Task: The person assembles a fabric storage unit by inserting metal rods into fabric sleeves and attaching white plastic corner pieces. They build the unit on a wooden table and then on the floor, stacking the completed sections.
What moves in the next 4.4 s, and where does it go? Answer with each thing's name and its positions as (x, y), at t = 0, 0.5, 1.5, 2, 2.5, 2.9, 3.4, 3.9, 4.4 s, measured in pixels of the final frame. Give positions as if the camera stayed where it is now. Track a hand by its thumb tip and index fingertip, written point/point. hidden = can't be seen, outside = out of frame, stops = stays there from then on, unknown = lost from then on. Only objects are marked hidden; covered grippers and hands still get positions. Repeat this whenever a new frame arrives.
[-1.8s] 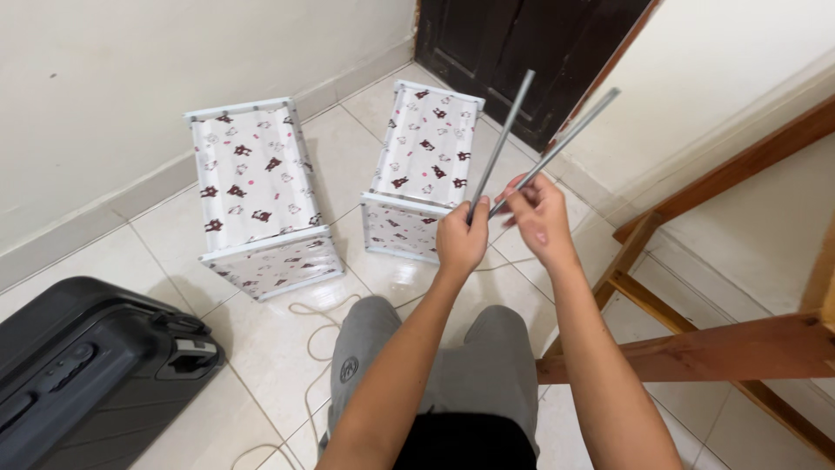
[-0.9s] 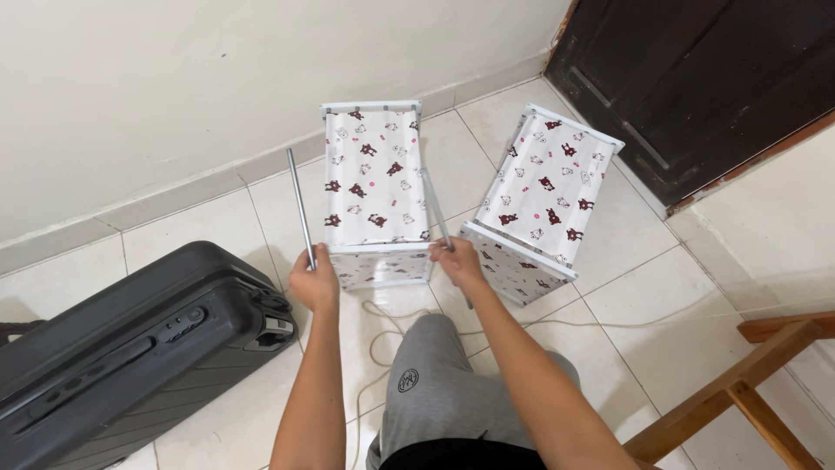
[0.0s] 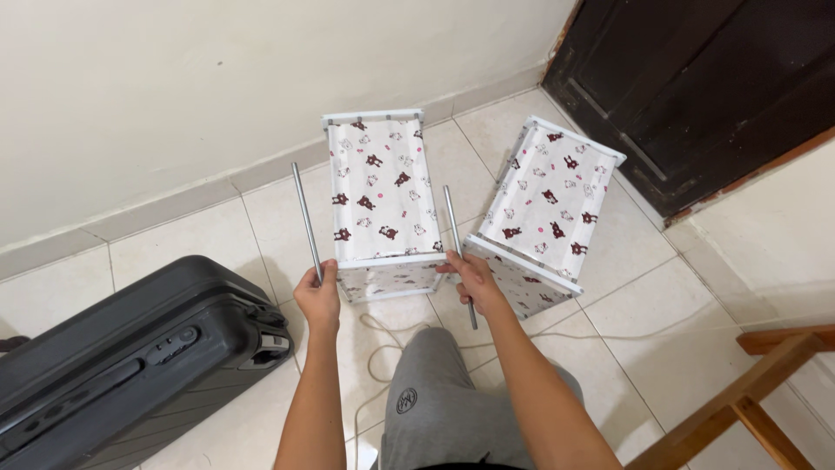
grey metal rod: (461, 257) (502, 242) (644, 237) (642, 236) (633, 236) (625, 240) (660, 255) stops
grey metal rod: (307, 223) (323, 219) (320, 209) (317, 209) (316, 208) (321, 211) (570, 181) (549, 198) (515, 192)
left hand: (331, 263)/(331, 264) (337, 260)/(336, 262) (336, 249)/(330, 250) (334, 250)/(331, 252) (332, 249)/(328, 251) (325, 246)/(317, 252) (494, 230)/(506, 227) (484, 263)/(484, 228) (485, 263)/(481, 229)
right hand: (449, 253)/(445, 262) (497, 243)/(487, 256) (623, 245)/(614, 257) (621, 243)/(613, 256) (611, 248)/(605, 260) (598, 248)/(605, 260) (532, 208)/(524, 210) (529, 205)/(524, 214) (502, 210)/(505, 220)

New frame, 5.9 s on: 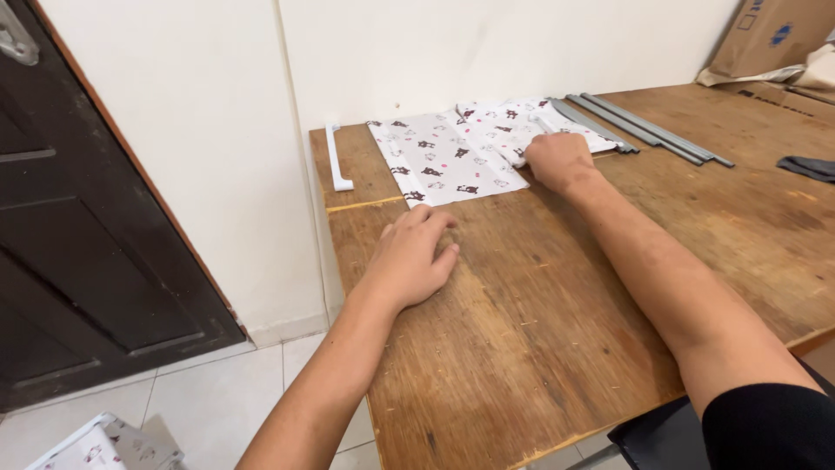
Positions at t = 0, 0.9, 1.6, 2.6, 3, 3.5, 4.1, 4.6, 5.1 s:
bear-print fabric panel: (519, 128) (375, 211) outside outside outside outside outside outside outside
left hand: (452, 248)/(450, 226) (331, 201)/(326, 171) outside outside outside outside outside outside outside
right hand: (542, 160)/(539, 160) (374, 281)/(375, 268) (0, 436)/outside outside outside (28, 456)/(54, 408) outside (12, 466)/(33, 459) outside

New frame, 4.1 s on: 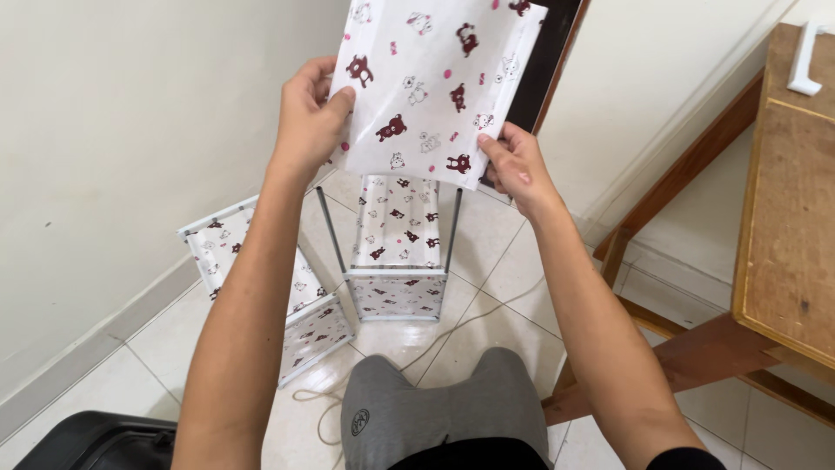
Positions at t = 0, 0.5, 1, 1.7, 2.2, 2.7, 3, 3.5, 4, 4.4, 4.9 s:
bear-print fabric panel: (431, 89) (418, 94) (404, 102) (403, 103) (398, 104) (395, 111) (395, 110) (393, 112) (387, 125) (371, 167) (373, 234)
left hand: (348, 89)/(348, 63) (337, 101)/(340, 79) (320, 122)/(321, 96) (317, 127)/(322, 100) (313, 131)/(318, 105) (313, 133)/(319, 109) (313, 132)/(322, 110) (312, 135)/(321, 114) (314, 144)/(323, 131) (318, 198)/(320, 188) (329, 249)/(324, 242)
right hand: (480, 136)/(476, 139) (477, 141)/(478, 146) (469, 161)/(468, 164) (473, 167)/(472, 169) (467, 179)/(465, 163) (463, 184)/(462, 161) (462, 183)/(461, 162) (463, 183)/(461, 161) (460, 181)/(460, 164) (447, 207)/(450, 197) (436, 247)/(441, 243)

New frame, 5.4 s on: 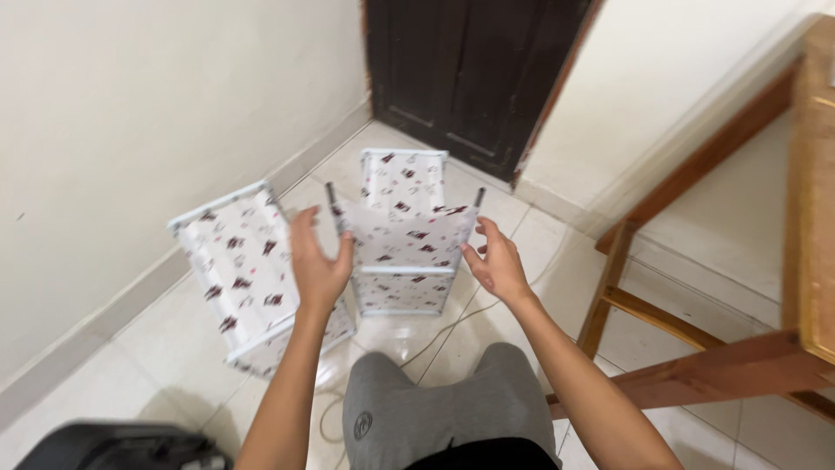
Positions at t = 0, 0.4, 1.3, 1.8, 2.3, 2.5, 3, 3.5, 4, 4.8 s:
grey metal rod: hidden outside outside outside outside outside outside outside (275, 48) (281, 105)
grey metal rod: hidden outside outside outside outside outside outside outside (470, 76) (443, 95)
left hand: (346, 237)/(317, 214) (617, 162)/(618, 124) outside outside outside outside outside outside (321, 98)/(319, 99) (321, 132)/(318, 131)
right hand: (462, 243)/(477, 219) outside outside outside outside outside outside (531, 20)/(533, 28) (442, 125)/(443, 127) (424, 134)/(427, 134)

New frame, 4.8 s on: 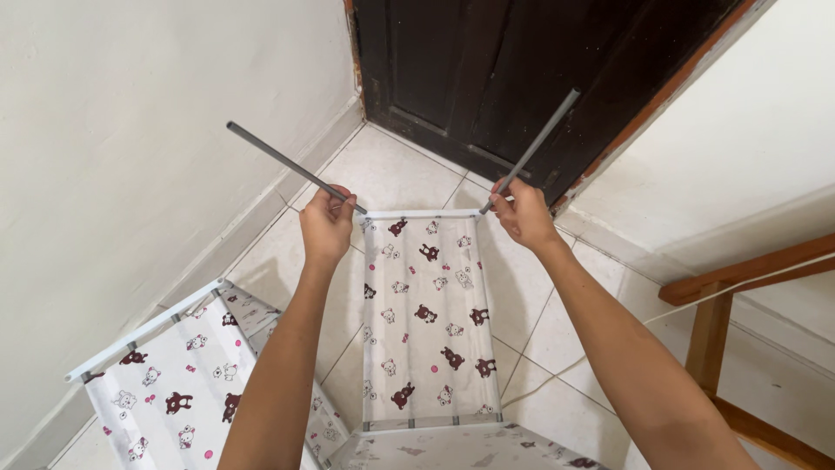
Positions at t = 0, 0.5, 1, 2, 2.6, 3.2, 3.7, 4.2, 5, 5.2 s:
grey metal rod: (296, 167) (305, 162) (327, 160) (333, 150) (402, 144) stops
grey metal rod: (530, 151) (541, 152) (531, 152) (515, 155) (549, 161) stops
left hand: (352, 199)/(348, 196) (350, 200)/(347, 197) (355, 205)/(354, 199) (361, 198)/(351, 200) (396, 197)/(331, 136) outside outside outside unknown
right hand: (493, 196)/(496, 194) (495, 196)/(498, 193) (491, 196)/(494, 193) (489, 198)/(495, 199) (535, 221)/(565, 173) outside outside unknown

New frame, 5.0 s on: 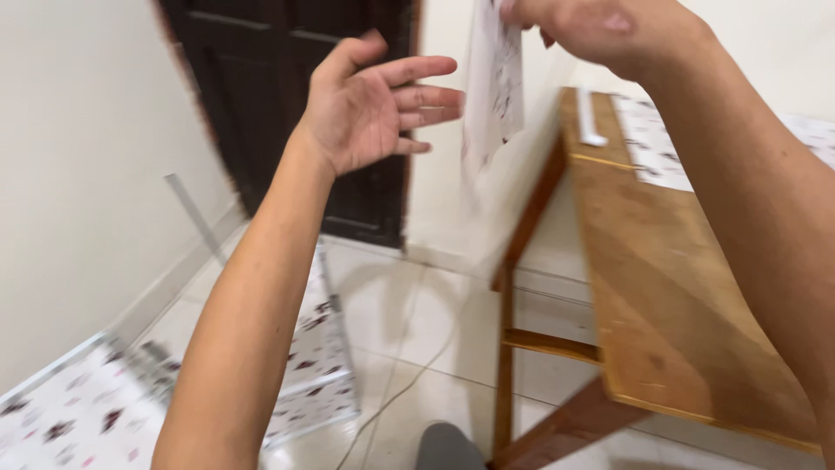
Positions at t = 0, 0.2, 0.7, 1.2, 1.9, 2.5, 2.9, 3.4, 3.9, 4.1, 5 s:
bear-print fabric panel: (492, 85) (410, 90) (224, 150) (199, 90) (225, 86) (222, 92) (210, 88) (223, 88) (213, 95) (217, 94) (211, 90)
left hand: (372, 49)/(447, 57) (204, 90)/(320, 86) (189, 164)/(187, 140) (154, 108)/(162, 92) (184, 94)/(188, 78) (183, 100)/(190, 87) (171, 102)/(179, 100) (183, 119)/(193, 109) (184, 149)/(183, 149) (176, 165)/(173, 169) (171, 193)/(171, 186)
right hand: (516, 3)/(522, 21) outside/(422, 29) (274, 78)/(275, 87) (287, 119)/(283, 122) (291, 122)/(298, 127) (292, 123)/(297, 131) (289, 132)/(295, 133) (162, 105)/(128, 78) (171, 99)/(172, 103) (167, 122)/(159, 124) (169, 148)/(169, 141)

